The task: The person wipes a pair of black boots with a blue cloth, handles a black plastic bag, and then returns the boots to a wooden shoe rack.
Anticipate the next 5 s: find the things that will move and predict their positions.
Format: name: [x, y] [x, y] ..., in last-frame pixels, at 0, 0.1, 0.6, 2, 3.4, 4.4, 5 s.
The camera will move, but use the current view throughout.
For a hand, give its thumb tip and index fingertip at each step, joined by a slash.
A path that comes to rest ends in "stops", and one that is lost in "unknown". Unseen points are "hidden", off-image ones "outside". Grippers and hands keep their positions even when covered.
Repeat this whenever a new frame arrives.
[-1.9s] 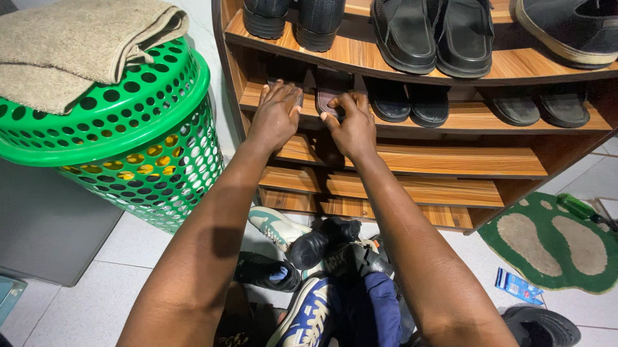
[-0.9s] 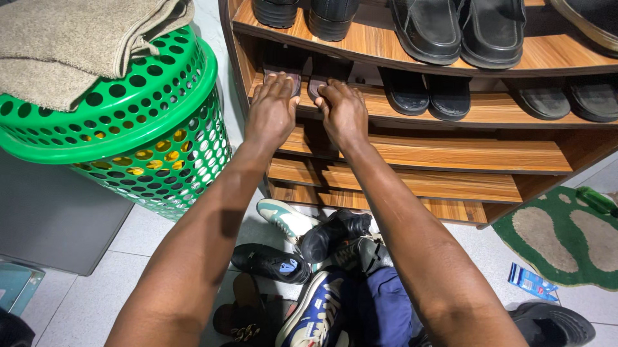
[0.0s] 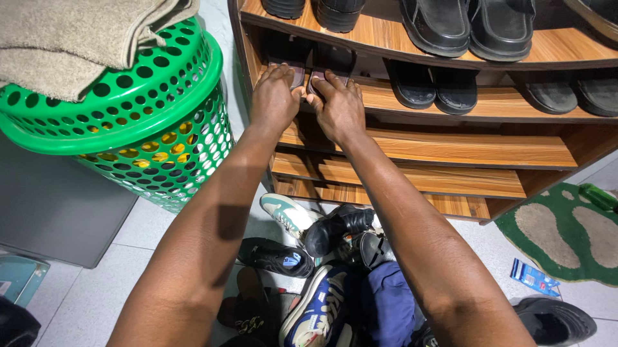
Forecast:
maroon slipper with black strap: [331, 66] [331, 64] [337, 55] hidden hidden hidden hidden
blue cloth: [388, 304] [388, 304] [388, 304] [380, 312] [388, 267] stops
left hand: [300, 92]/[290, 71] [298, 94]/[290, 72] [312, 103]/[312, 60] [374, 256]/[382, 247] [425, 251]/[418, 226] [419, 306]/[420, 297] [383, 293]/[377, 290]
right hand: [307, 96]/[315, 79] [311, 93]/[317, 76] [316, 113]/[330, 68] [392, 301]/[397, 284] [418, 257]/[422, 233] [441, 322]/[430, 314] [393, 305]/[389, 299]

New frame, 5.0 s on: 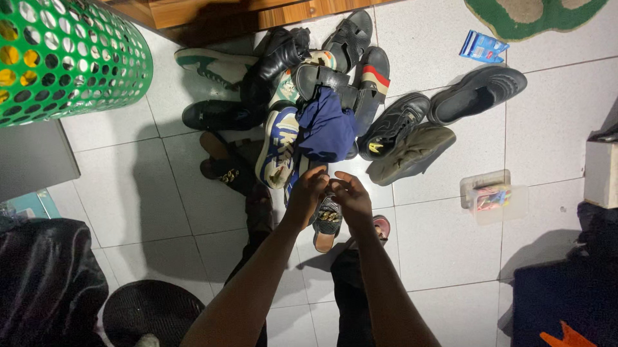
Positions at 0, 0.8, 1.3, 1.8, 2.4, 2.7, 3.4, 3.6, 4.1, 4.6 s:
blue cloth: [326, 125] [335, 134] [333, 135] [297, 114] stops
black cross-strap sandal: [323, 82] [343, 105] [403, 122] [310, 121] [342, 164] [323, 132] [345, 102] stops
slide with red and cream striped strap: [372, 85] [372, 85] [372, 85] [372, 85] [372, 85] [372, 85] [372, 85] [372, 85] [377, 92] [377, 108]
left hand: [325, 177]/[325, 168] [324, 138]/[312, 119] [312, 130]/[319, 134] [305, 137]/[310, 132] [336, 183]/[325, 154] [315, 151]/[300, 126] [307, 149]/[309, 141] [305, 146]/[304, 138] [316, 140]/[319, 132] [336, 133]/[336, 121]
right hand: [336, 185]/[336, 174] [348, 132]/[359, 110] [409, 136]/[404, 129] [330, 158]/[327, 143] [343, 183]/[345, 173] [331, 150]/[335, 146] [326, 153]/[327, 146] [340, 148]/[342, 142] [394, 105]/[389, 108] [394, 106]/[402, 101]

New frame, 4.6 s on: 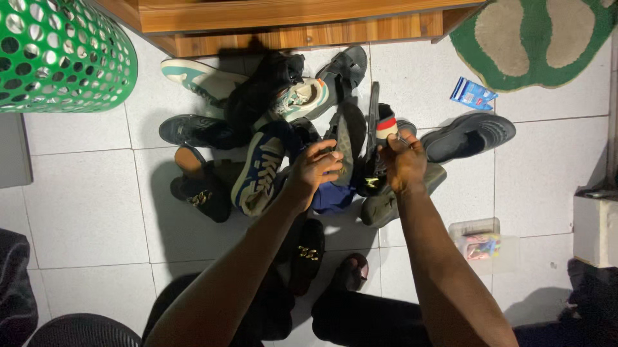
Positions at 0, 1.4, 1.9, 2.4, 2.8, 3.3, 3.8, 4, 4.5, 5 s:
blue cloth: [333, 196] [333, 196] [342, 169] [371, 184] [340, 183] [316, 198] [334, 202] [346, 195] [380, 135] [372, 158]
black cross-strap sandal: [348, 137] [293, 109] [270, 113] [268, 199] stops
slide with red and cream striped strap: [381, 130] [366, 249] [366, 249] [381, 211] [389, 192] [406, 176] stops
black leather ankle boot: [305, 133] [305, 133] [305, 133] [305, 133] [305, 133] [312, 156] [329, 136] [327, 128] [350, 77] [329, 109]
left hand: [335, 154]/[334, 143] [284, 89]/[287, 88] [263, 96]/[261, 99] [339, 136]/[330, 128] [346, 156]/[352, 150] [308, 151]/[298, 137] [317, 145]/[319, 109] [323, 140]/[323, 112] [308, 115]/[298, 119] [297, 104]/[326, 103]
right hand: [395, 134]/[402, 130] [354, 139]/[352, 119] [370, 139]/[377, 118] [375, 169]/[398, 131] [370, 129]/[374, 112] [322, 172]/[324, 159] [356, 168]/[344, 151] [372, 160]/[347, 137] [422, 75]/[413, 70] [370, 90]/[374, 80]

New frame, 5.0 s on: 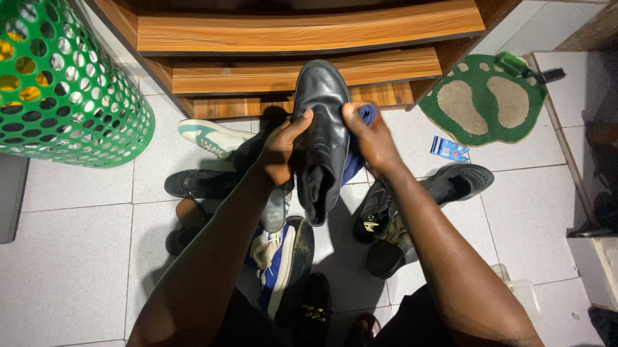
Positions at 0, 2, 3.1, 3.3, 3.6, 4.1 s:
blue cloth: [356, 145] [347, 160] [316, 114] [339, 100] [322, 83] [321, 119]
black leather ankle boot: [322, 135] [308, 139] [313, 193] [318, 181] [320, 176] [319, 199]
left hand: [303, 113]/[321, 117] [300, 118]/[303, 108] [318, 139]/[326, 123] [318, 148]/[324, 131] [304, 109]/[319, 102] [315, 137]/[326, 118]
right hand: [349, 107]/[351, 108] [363, 142]/[360, 143] [332, 135]/[318, 101] [351, 110]/[344, 74] [333, 133]/[322, 109] [323, 131]/[316, 109]

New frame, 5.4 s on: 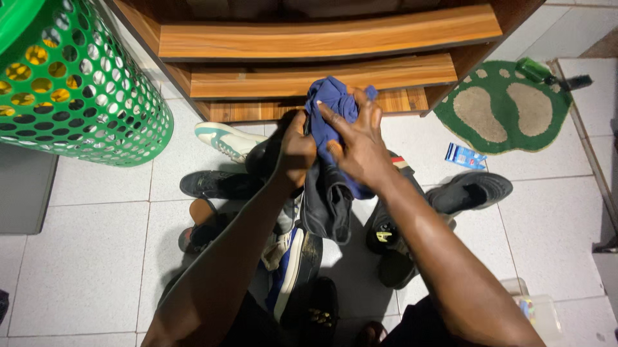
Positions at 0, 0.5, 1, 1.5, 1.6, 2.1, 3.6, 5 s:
blue cloth: [333, 108] [346, 92] [339, 157] [335, 171] [352, 165] [310, 187] [304, 141] [345, 152]
black leather ankle boot: [325, 193] [324, 174] [311, 172] [302, 128] [307, 124] [255, 113] [286, 107] [312, 166]
left hand: [313, 120]/[317, 109] [307, 103]/[312, 105] [306, 99]/[308, 94] [282, 92]/[308, 104] [295, 103]/[325, 109] [260, 82]/[269, 83] [278, 97]/[275, 107] [315, 117]/[313, 113]
right hand: [344, 136]/[333, 104] [343, 142]/[327, 114] [336, 132]/[343, 90] [330, 139]/[346, 104] [339, 124]/[353, 87] [329, 167]/[324, 132] [317, 172]/[301, 140] [339, 123]/[347, 86]

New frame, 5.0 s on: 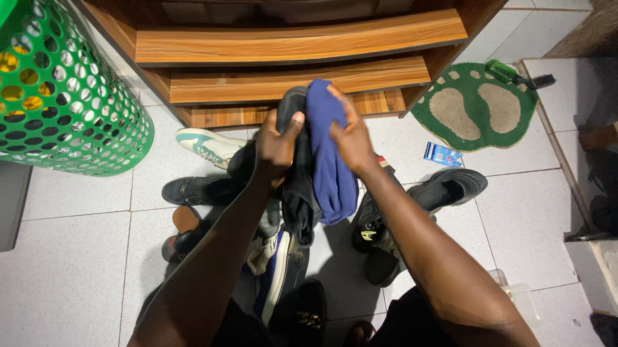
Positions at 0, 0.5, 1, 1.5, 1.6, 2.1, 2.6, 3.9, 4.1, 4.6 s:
blue cloth: [330, 154] [306, 179] [338, 140] [344, 151] [330, 151] [304, 96] [331, 100] [302, 158] [304, 145] [285, 163]
black leather ankle boot: [297, 169] [261, 123] [311, 174] [318, 141] [306, 142] [294, 175] [311, 180] [305, 87] [284, 78] [226, 86]
left hand: [299, 120]/[297, 116] [213, 101]/[220, 112] [316, 165]/[303, 154] [311, 143]/[294, 118] [311, 143]/[291, 121] [290, 127]/[283, 108] [305, 141]/[306, 118] [287, 113]/[295, 108] [279, 120]/[285, 105] [240, 106]/[232, 96]
right hand: [323, 125]/[329, 89] [324, 147]/[330, 120] [343, 145]/[328, 118] [340, 118]/[341, 91] [330, 128]/[340, 96] [302, 153]/[304, 118] [324, 125]/[333, 83] [293, 166]/[312, 125] [300, 164]/[307, 130] [297, 173]/[296, 146]

